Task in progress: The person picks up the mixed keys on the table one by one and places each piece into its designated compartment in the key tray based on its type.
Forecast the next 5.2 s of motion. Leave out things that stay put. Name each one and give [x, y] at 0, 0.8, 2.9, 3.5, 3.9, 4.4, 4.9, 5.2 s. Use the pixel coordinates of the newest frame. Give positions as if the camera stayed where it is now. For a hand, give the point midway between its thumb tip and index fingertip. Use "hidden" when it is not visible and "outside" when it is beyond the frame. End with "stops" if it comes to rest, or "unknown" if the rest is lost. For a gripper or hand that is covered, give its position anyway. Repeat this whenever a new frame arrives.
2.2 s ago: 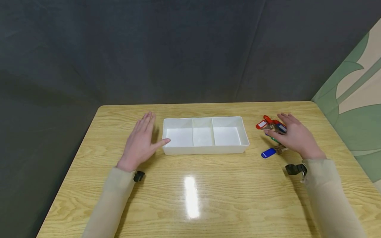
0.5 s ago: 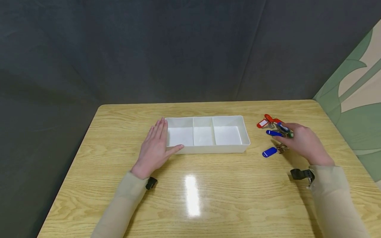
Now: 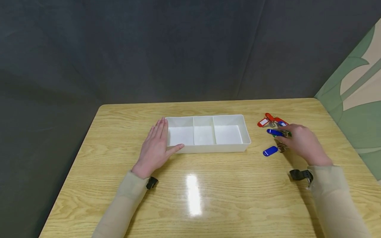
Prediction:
key with blue tag: [276, 133] [278, 132] [278, 127] [277, 125] [277, 125] [278, 126] [276, 122] [274, 119]
right hand: [282, 135] [285, 136] [288, 130] [286, 128] [285, 128] [287, 127] [285, 124] [283, 121]

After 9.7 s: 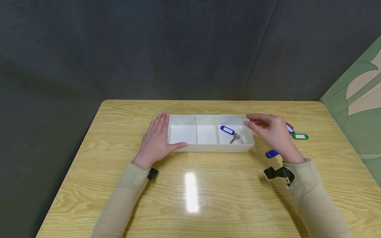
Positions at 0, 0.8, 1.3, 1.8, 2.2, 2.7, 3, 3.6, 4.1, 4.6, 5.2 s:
right hand: [250, 121] [256, 123] [262, 125] [264, 126] [268, 126] [272, 126] [275, 127] [282, 124] [291, 120] [297, 120] [302, 122]

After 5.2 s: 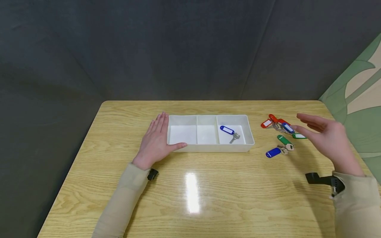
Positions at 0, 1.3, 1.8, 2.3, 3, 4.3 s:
right hand: [301, 121] [293, 143] [291, 149] [290, 150] [288, 148] [289, 153]

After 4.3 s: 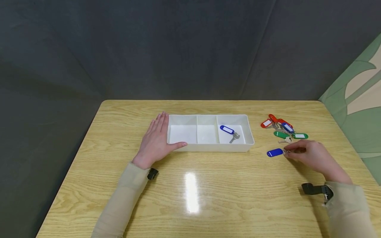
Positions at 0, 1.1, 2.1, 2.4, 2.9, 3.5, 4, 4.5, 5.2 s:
key with blue tag: [277, 152] [279, 152] [279, 153] [279, 152] [278, 152] [277, 151] [274, 150] [273, 148] [273, 137]
right hand: [289, 153] [289, 154] [291, 153] [292, 152] [291, 149] [290, 146] [287, 144] [286, 142] [285, 133]

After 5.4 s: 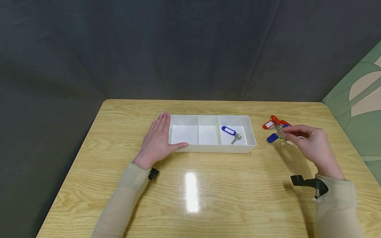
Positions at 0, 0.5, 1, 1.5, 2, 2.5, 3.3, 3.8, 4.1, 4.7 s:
key with blue tag: [275, 136] [277, 134] [277, 131] [278, 128] [276, 126] [274, 125] [270, 124] [265, 124] [260, 125] [250, 128]
right hand: [288, 133] [290, 130] [290, 126] [291, 123] [290, 122] [289, 121] [285, 119] [278, 119] [274, 119] [262, 122]

